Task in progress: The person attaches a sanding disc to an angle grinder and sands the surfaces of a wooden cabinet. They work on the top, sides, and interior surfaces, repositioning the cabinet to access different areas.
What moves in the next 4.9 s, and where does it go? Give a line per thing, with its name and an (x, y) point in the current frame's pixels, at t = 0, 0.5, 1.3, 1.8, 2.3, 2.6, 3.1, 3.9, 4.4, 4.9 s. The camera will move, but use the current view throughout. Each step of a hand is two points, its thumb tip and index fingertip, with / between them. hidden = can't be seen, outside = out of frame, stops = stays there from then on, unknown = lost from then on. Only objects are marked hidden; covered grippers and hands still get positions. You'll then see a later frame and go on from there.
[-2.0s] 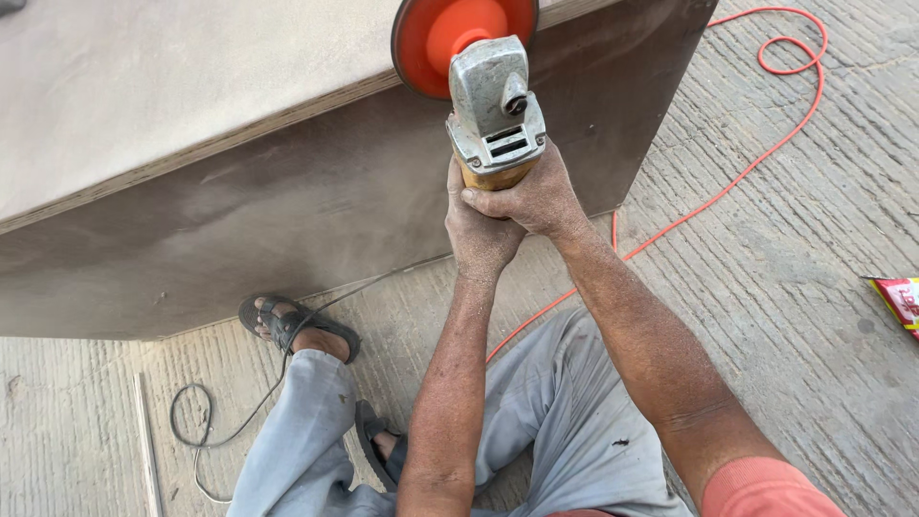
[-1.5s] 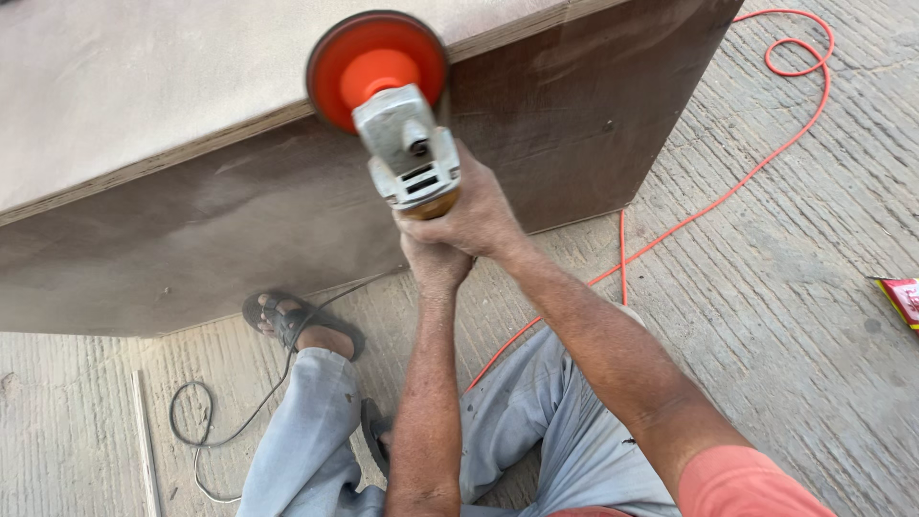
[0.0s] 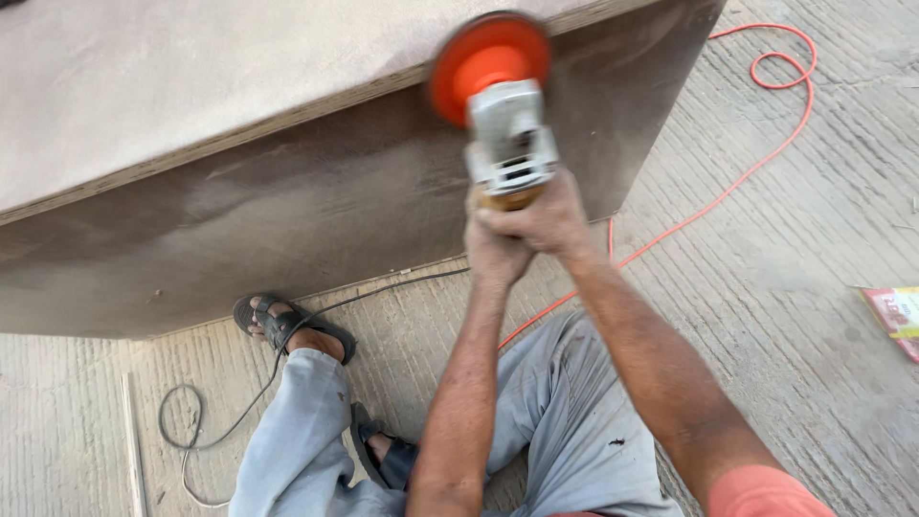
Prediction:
yellow angle grinder with orange sanding disc: (510, 151) (556, 148) (646, 131) (532, 158) (659, 120) (527, 150) (552, 145) (319, 198) (376, 193) (464, 166)
left hand: (546, 215)/(500, 174) (586, 218)/(528, 168) (633, 218)/(588, 146) (579, 209)/(531, 168) (640, 211)/(591, 137) (558, 209)/(519, 173) (557, 218)/(506, 162) (392, 228)/(360, 214) (448, 238)/(424, 216) (510, 227)/(455, 191)
right hand: (482, 213)/(503, 160) (527, 207)/(548, 151) (598, 190)/(622, 136) (517, 214)/(541, 159) (604, 181)/(627, 124) (502, 209)/(522, 155) (505, 208)/(519, 154) (311, 256)/(324, 198) (363, 247)/(385, 196) (437, 228)/(465, 164)

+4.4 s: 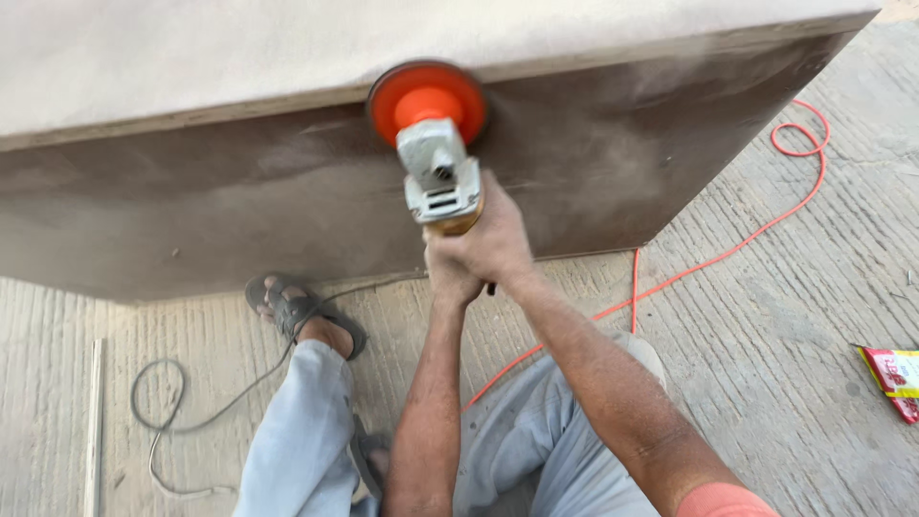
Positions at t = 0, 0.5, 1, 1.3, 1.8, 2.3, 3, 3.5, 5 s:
yellow angle grinder with orange sanding disc: (439, 181) (535, 168) (612, 164) (545, 169) (490, 182) (617, 163) (402, 159) (328, 183) (510, 167)
left hand: (496, 240)/(473, 214) (566, 236)/(514, 193) (613, 247)/(570, 185) (560, 243)/(529, 201) (536, 245)/(514, 223) (615, 244)/(574, 187) (449, 217)/(391, 185) (411, 236)/(382, 216) (530, 247)/(483, 194)
right hand: (428, 231)/(457, 183) (505, 223)/(541, 165) (561, 220)/(583, 182) (506, 227)/(528, 185) (478, 232)/(507, 178) (564, 219)/(585, 177) (379, 223)/(404, 161) (327, 244)/(351, 187) (474, 226)/(493, 185)

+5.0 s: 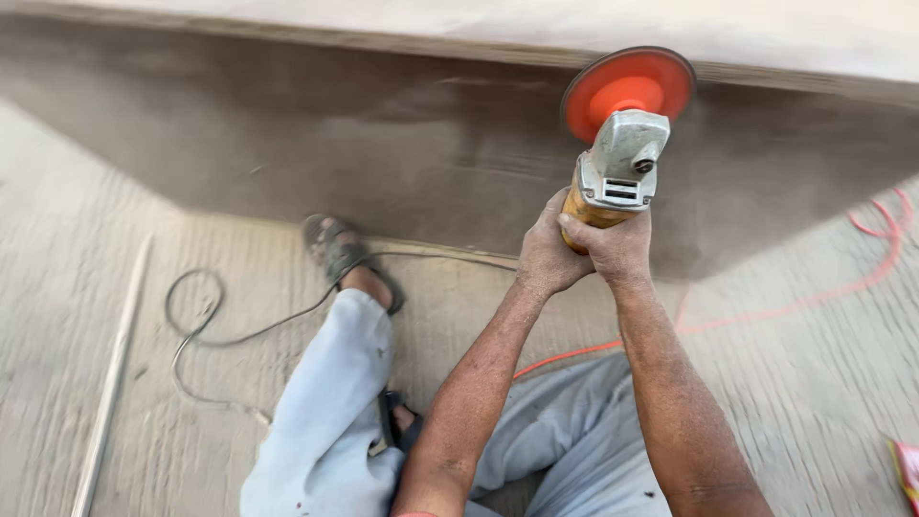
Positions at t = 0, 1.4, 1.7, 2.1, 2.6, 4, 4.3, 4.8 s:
yellow angle grinder with orange sanding disc: (616, 169) (486, 153) (532, 162) (593, 173) (383, 108) (546, 163) (395, 124) (374, 117)
left hand: (614, 253)/(577, 189) (523, 218)/(502, 192) (555, 233)/(513, 183) (585, 250)/(555, 186) (435, 170)/(414, 152) (556, 233)/(521, 181) (457, 192)/(436, 174) (448, 183)/(429, 164)
right hand: (562, 219)/(590, 183) (452, 204)/(490, 161) (488, 210)/(533, 166) (536, 215)/(566, 180) (363, 170)/(395, 110) (495, 211)/(534, 167) (375, 183)/(413, 128) (360, 176)/(394, 121)

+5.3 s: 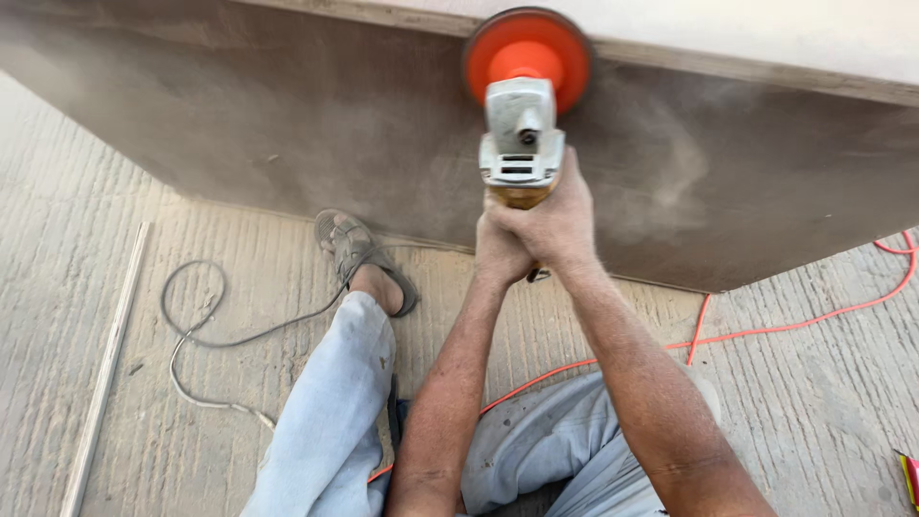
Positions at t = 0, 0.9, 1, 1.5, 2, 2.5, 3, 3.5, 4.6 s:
yellow angle grinder with orange sanding disc: (521, 146) (338, 98) (325, 96) (448, 123) (548, 148) (348, 101) (317, 107) (413, 123) (326, 119)
left hand: (555, 222)/(531, 196) (421, 161)/(385, 135) (417, 162)/(383, 134) (505, 206)/(484, 182) (569, 231)/(529, 186) (425, 171)/(397, 146) (402, 166)/(380, 146) (477, 197)/(455, 172) (415, 168)/(378, 140)
right hand: (490, 201)/(538, 155) (334, 166)/(367, 105) (329, 166)/(361, 105) (425, 189)/(466, 138) (503, 207)/(554, 158) (341, 171)/(375, 113) (319, 176)/(348, 115) (393, 188)/(431, 136) (341, 184)/(372, 123)

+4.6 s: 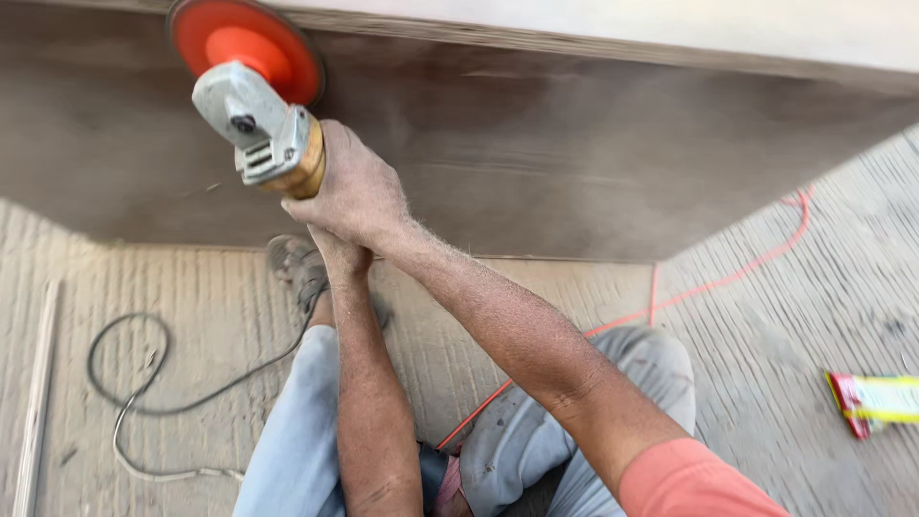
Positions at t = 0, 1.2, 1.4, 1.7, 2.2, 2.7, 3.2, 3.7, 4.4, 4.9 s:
yellow angle grinder with orange sanding disc: (269, 138) (768, 199) (727, 193) (490, 171) (449, 185) (395, 215) (308, 190) (186, 77) (46, 145) (157, 167)
left hand: (371, 180)/(326, 155) (719, 261)/(708, 198) (683, 250)/(669, 186) (530, 224)/(506, 197) (500, 239)/(432, 202) (475, 256)/(317, 180) (370, 189)/(255, 145) (265, 99)/(152, 51) (198, 209)/(96, 181) (221, 227)/(142, 190)
right hand: (295, 206)/(319, 138) (711, 231)/(730, 196) (674, 225)/(693, 187) (487, 219)/(516, 174) (423, 267)/(464, 190) (703, 406)/(696, 358) (541, 454)/(530, 414) (475, 413)/(466, 377) (428, 367)/(434, 321) (164, 279)/(154, 209)

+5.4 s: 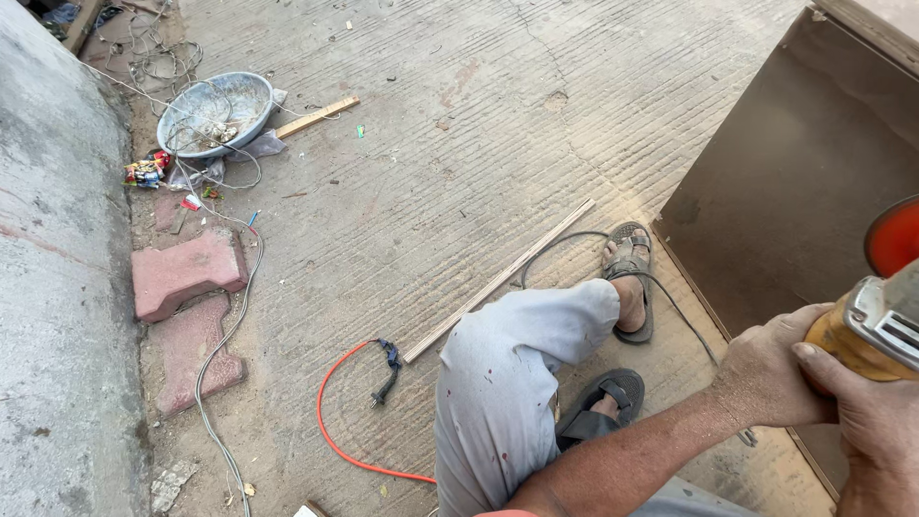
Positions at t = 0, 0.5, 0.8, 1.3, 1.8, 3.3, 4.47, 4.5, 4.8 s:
yellow angle grinder with orange sanding disc: (879, 319) outside (871, 297) (916, 249) outside outside outside outside outside
left hand: (862, 404)/(836, 313) (855, 389)/(847, 315) (871, 369)/(858, 311) outside/(901, 276) outside outside outside outside outside
right hand: (808, 348)/(843, 327) (819, 351)/(876, 336) (802, 322)/(882, 297) (840, 280)/outside outside outside outside outside outside

